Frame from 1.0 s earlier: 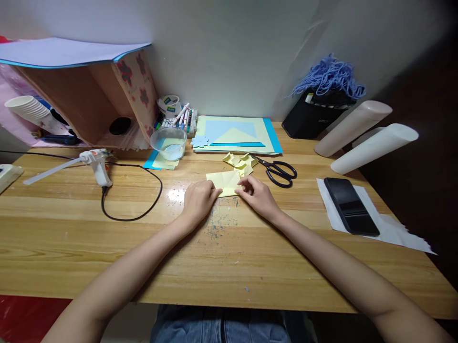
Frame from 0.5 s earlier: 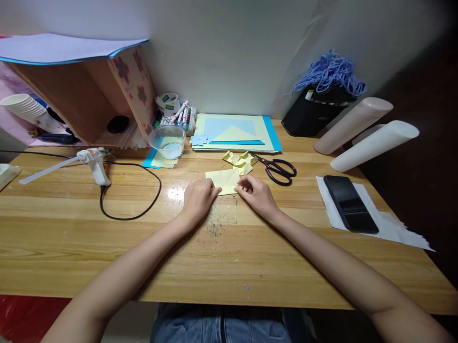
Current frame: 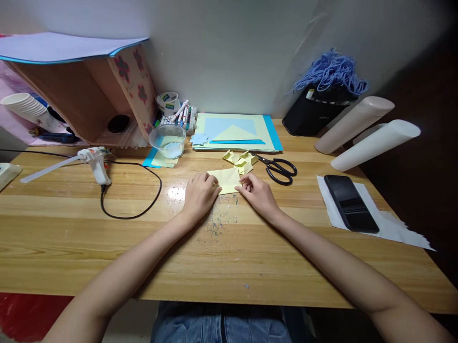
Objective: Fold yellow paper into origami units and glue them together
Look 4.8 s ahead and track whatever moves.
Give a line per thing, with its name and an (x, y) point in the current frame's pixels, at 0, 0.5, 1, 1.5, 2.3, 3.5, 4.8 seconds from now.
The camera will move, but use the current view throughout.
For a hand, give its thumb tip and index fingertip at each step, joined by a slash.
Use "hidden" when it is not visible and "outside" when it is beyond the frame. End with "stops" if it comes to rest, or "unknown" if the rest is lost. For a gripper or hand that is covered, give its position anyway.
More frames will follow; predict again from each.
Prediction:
left hand: (219, 188)/(216, 186) (221, 187)/(224, 185) (222, 188)/(227, 188) (224, 193)/(225, 190) (225, 193)/(224, 188) (225, 194)/(225, 188) (210, 195)/(224, 186)
right hand: (238, 188)/(241, 184) (238, 186)/(241, 185) (240, 184)/(242, 184) (236, 193)/(238, 186) (237, 192)/(238, 188) (232, 202)/(227, 201) (232, 198)/(228, 198)

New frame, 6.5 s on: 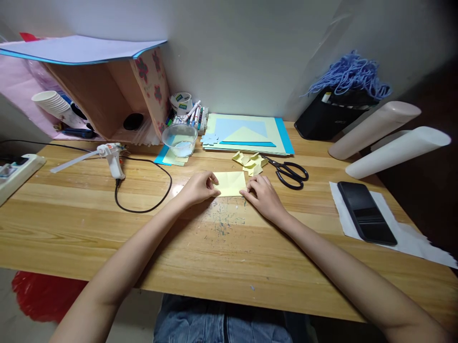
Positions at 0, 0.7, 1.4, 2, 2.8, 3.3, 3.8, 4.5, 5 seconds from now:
left hand: (220, 193)/(217, 186) (219, 192)/(218, 187) (217, 195)/(222, 190) (216, 194)/(222, 190) (215, 192)/(222, 190) (233, 194)/(222, 190) (218, 195)/(220, 183) (225, 193)/(225, 184) (230, 189)/(230, 190)
right hand: (242, 191)/(249, 194) (242, 190)/(250, 194) (242, 191)/(245, 187) (239, 201)/(229, 198) (254, 191)/(249, 198) unknown

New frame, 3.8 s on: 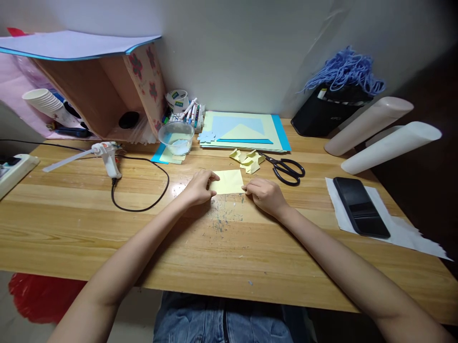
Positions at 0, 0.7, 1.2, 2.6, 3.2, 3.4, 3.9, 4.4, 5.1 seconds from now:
yellow origami paper: (227, 182) (227, 181) (233, 185) (231, 196) (230, 198) stops
left hand: (215, 192)/(217, 181) (222, 190)/(222, 181) (227, 186)/(227, 188) (226, 187)/(224, 186) (227, 187)/(222, 191) (226, 187)/(223, 191) (225, 187)/(224, 190) (226, 188)/(228, 188) (233, 192)/(226, 193)

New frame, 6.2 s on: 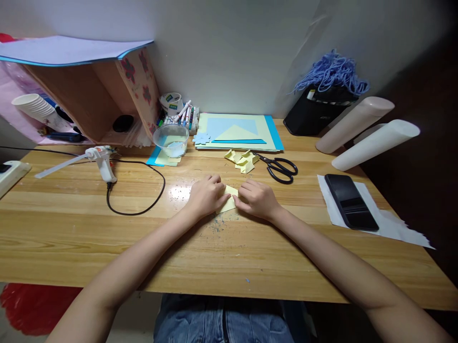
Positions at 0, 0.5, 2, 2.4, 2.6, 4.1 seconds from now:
left hand: (230, 195)/(223, 193) (230, 195)/(224, 193) (227, 194)/(220, 195) (227, 194)/(222, 193) (226, 192)/(221, 187) (220, 191)/(221, 192)
right hand: (235, 196)/(243, 200) (240, 191)/(249, 200) (238, 195)/(240, 199) (245, 190)/(252, 199) (242, 192)/(238, 193) (238, 195)/(228, 194)

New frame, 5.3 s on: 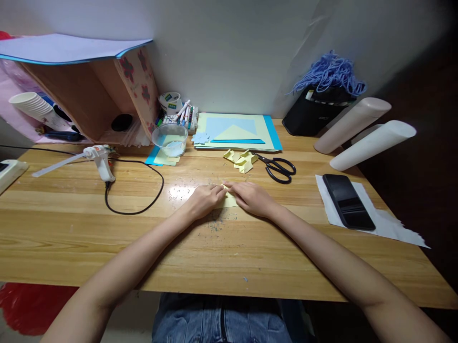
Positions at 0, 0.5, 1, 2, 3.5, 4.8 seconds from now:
right hand: (235, 195)/(225, 189) (234, 195)/(225, 190) (234, 195)/(225, 191) (233, 199)/(229, 203) (232, 195)/(227, 184) (234, 195)/(231, 195)

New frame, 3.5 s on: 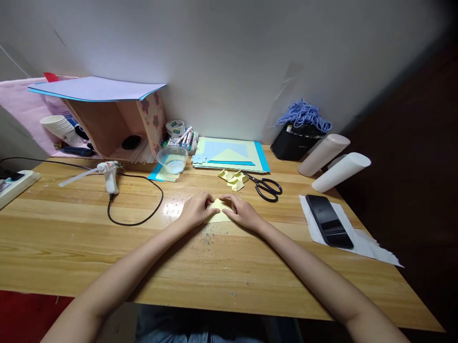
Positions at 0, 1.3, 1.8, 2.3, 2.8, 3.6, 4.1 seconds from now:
yellow origami paper: (219, 212) (216, 206) stops
left hand: (219, 210)/(213, 202) (210, 212)/(210, 212) (213, 209)/(207, 210) (212, 205)/(205, 208) (212, 204)/(205, 208) (214, 204)/(217, 202) (213, 206)/(217, 203)
right hand: (225, 210)/(221, 199) (227, 210)/(224, 210) (224, 206)/(225, 208) (224, 204)/(226, 207) (224, 205)/(227, 208) (222, 206)/(220, 206) (221, 212)/(217, 212)

